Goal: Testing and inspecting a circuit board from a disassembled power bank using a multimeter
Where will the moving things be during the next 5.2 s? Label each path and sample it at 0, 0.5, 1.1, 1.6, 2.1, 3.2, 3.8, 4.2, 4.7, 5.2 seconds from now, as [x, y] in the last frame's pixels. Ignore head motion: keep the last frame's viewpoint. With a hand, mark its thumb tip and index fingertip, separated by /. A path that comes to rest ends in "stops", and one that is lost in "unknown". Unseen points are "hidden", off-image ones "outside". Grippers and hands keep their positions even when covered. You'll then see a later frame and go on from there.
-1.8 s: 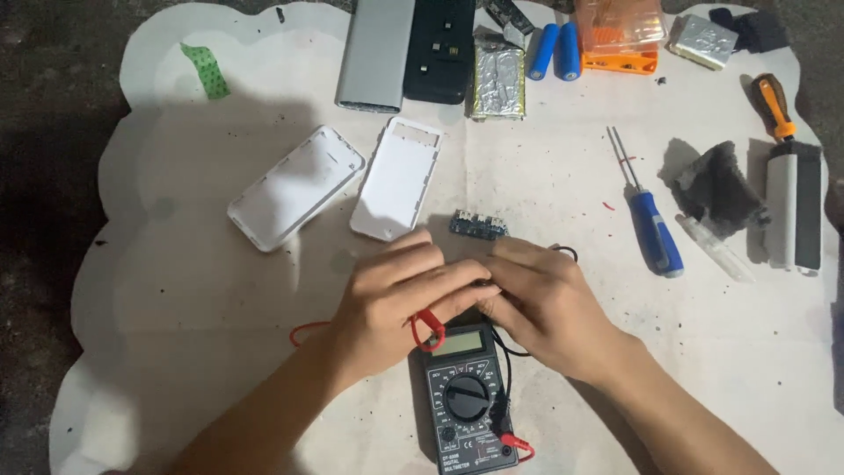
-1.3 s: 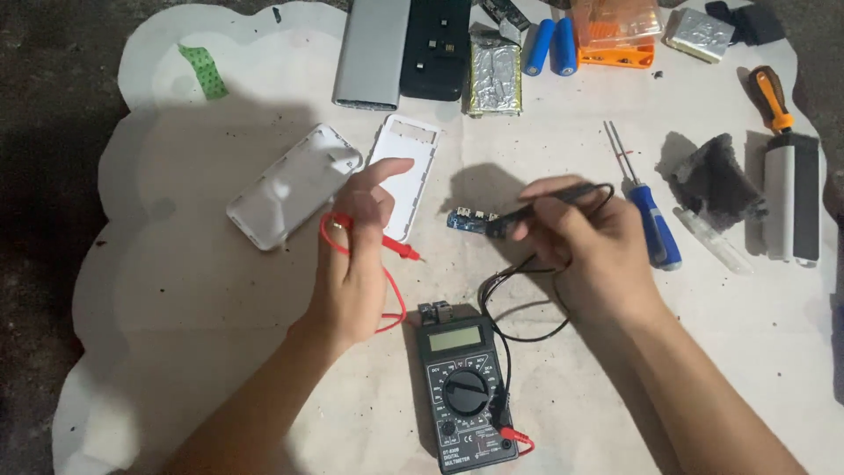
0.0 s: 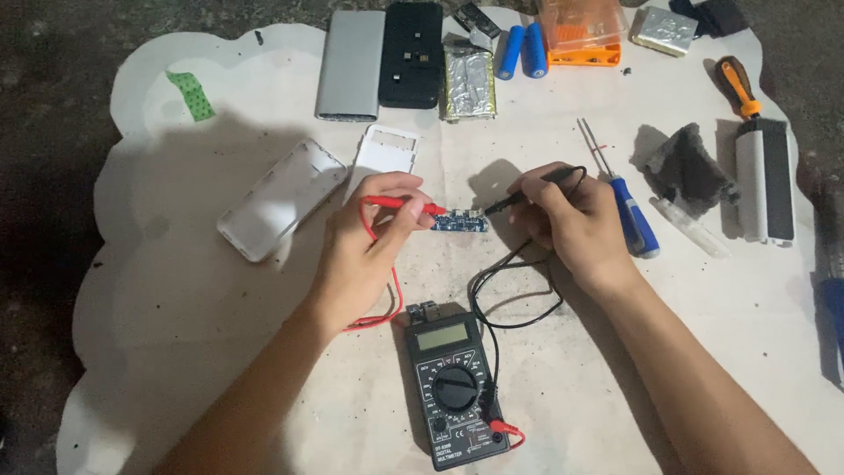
red multimeter probe: [409, 205] [423, 211] [420, 213] [421, 213] [425, 244] [426, 266] [423, 248] stops
black multimeter probe: [527, 193] [538, 172] [534, 178] [540, 177] [521, 190] [511, 204] [515, 206] [516, 206] [518, 208] [530, 196]
left hand: [413, 204]/[416, 181] [433, 208]/[435, 204] [431, 212]/[433, 208] [430, 211]/[430, 210] [447, 239]/[461, 216] [448, 244]/[451, 242] [448, 242]/[450, 228] [454, 243]/[452, 227] [449, 242]/[454, 224] [446, 246]/[448, 223]
right hand: [522, 180]/[504, 194] [534, 169]/[510, 175] [528, 177]/[514, 172] [536, 178]/[522, 175] [551, 174]/[532, 181] [514, 206]/[489, 211] [516, 206]/[495, 212] [516, 205]/[496, 213] [515, 207]/[491, 212] [524, 198]/[505, 201]

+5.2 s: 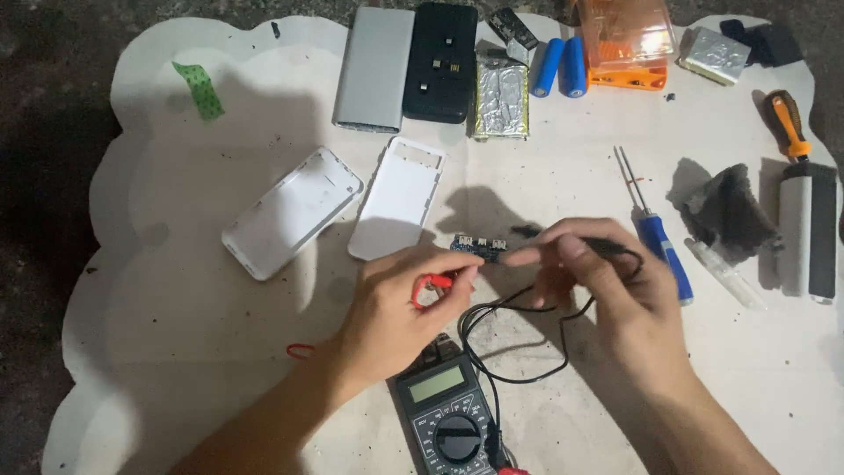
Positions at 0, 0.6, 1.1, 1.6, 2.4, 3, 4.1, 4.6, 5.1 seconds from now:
red multimeter probe: [442, 281] [439, 243] [436, 242] [433, 241] [412, 236] [417, 243] [418, 248] [405, 225] [412, 238]
black multimeter probe: [570, 240] [560, 233] [563, 231] [559, 230] [557, 236] [553, 239] [541, 261] [552, 229] [546, 239]
left hand: [470, 282]/[476, 260] [454, 245]/[458, 229] [450, 241]/[454, 226] [448, 240]/[453, 227] [422, 226]/[430, 227] [432, 233]/[438, 232] [443, 245]/[443, 231] [411, 218]/[419, 219] [436, 232]/[436, 225]
right hand: [563, 242]/[540, 241] [575, 207]/[543, 235] [567, 205]/[541, 226] [559, 206]/[533, 228] [555, 209]/[532, 233] [563, 217]/[542, 235] [529, 254]/[524, 249] [545, 208]/[530, 230] [537, 226]/[533, 235]

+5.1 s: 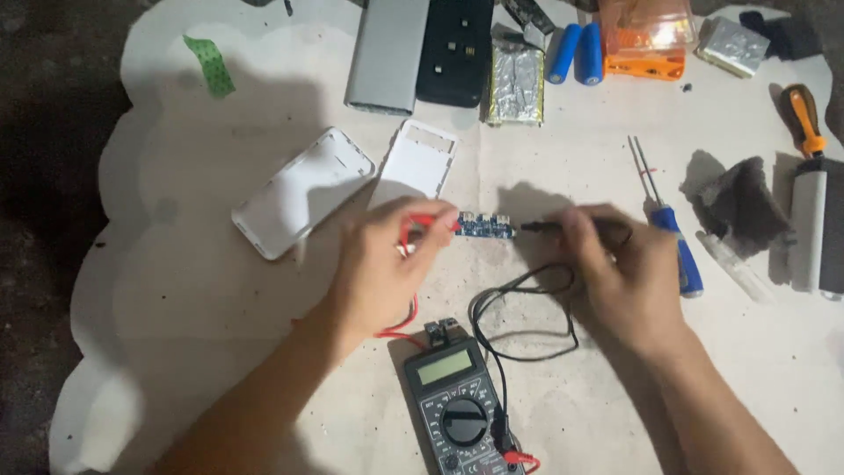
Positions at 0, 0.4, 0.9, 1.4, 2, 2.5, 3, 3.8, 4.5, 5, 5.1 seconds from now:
red multimeter probe: [430, 222] [426, 213] [422, 208] [459, 237] [423, 207] [424, 212] [427, 214] [426, 211] [429, 211] [447, 217] [446, 220]
black multimeter probe: [564, 227] [569, 222] [570, 220] [560, 260] [573, 213] [573, 217] [572, 220] [570, 216] [555, 225] stops
left hand: [454, 216]/[454, 210] [442, 214]/[447, 216] [434, 202]/[435, 203] [487, 239]/[488, 215] [434, 210]/[446, 203] [439, 215]/[447, 211] [442, 217]/[447, 215] [441, 214]/[446, 210] [450, 213]/[456, 200] [466, 221]/[472, 200] [465, 222]/[473, 203]
right hand: [556, 213]/[550, 223] [573, 206]/[558, 228] [576, 204]/[562, 220] [531, 244]/[530, 235] [578, 199]/[556, 216] [573, 209]/[556, 222] [575, 207]/[557, 227] [579, 198]/[554, 214] [540, 221]/[527, 232] [533, 229]/[518, 235] [532, 230]/[515, 234]

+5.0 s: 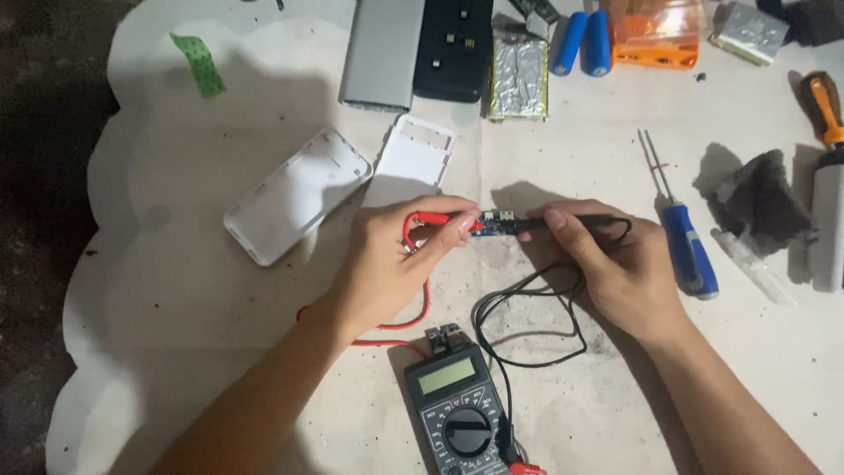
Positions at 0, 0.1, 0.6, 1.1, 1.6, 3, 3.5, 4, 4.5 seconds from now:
right hand: [536, 232]/[520, 238] [534, 233]/[517, 237] [542, 225]/[526, 228] [541, 210]/[524, 214] [536, 225]/[523, 220] [539, 217]/[523, 223] [540, 223]/[524, 226] [529, 221]/[513, 223] [532, 220]/[515, 224]

